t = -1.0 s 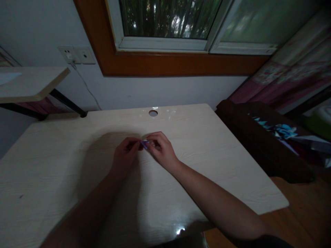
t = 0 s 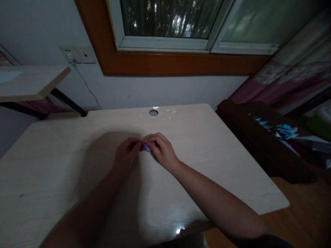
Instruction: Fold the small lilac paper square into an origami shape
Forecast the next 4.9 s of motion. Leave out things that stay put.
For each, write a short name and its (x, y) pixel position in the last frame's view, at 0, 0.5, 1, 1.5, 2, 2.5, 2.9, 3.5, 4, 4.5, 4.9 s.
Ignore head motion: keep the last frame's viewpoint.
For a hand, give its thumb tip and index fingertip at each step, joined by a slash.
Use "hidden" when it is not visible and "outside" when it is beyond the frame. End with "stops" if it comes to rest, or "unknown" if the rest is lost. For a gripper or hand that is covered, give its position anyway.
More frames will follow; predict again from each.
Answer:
left hand: (142, 143)/(141, 144) (142, 144)/(141, 143) (142, 144)/(141, 144) (142, 144)/(141, 144) (142, 145)/(142, 145) (141, 144)/(142, 146) (142, 145)/(142, 147) (142, 146)/(143, 149) (145, 148)/(144, 151) (143, 148)/(144, 150) (142, 145)/(144, 147)
right hand: (148, 143)/(147, 145) (149, 144)/(147, 145) (149, 143)/(148, 144) (149, 143)/(148, 144) (150, 143)/(148, 144) (150, 144)/(148, 145) (149, 145)/(148, 146) (149, 146)/(147, 148) (148, 145)/(147, 143) (150, 144)/(151, 138) (146, 147)/(146, 143)

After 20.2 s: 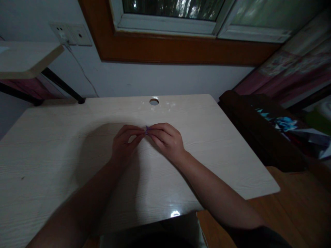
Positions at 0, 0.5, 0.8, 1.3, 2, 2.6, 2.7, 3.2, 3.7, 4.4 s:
small lilac origami paper: (146, 130) (149, 129) (148, 132) (147, 137) (147, 137) (147, 136) (146, 136) (147, 137) (148, 137) (146, 133)
left hand: (144, 136)/(144, 134) (143, 136)/(144, 134) (142, 136)/(145, 134) (138, 132)/(142, 132) (144, 134)/(141, 127) (145, 136)/(143, 132) (145, 136)/(143, 133) (144, 135)/(142, 134) (144, 136)/(143, 135) (141, 130)/(138, 131)
right hand: (151, 136)/(147, 133) (150, 137)/(147, 134) (150, 137)/(147, 135) (149, 134)/(148, 135) (148, 134)/(148, 135) (147, 134)/(149, 132) (148, 133)/(149, 132) (148, 135)/(147, 135) (149, 133)/(149, 135) (149, 132)/(149, 127)

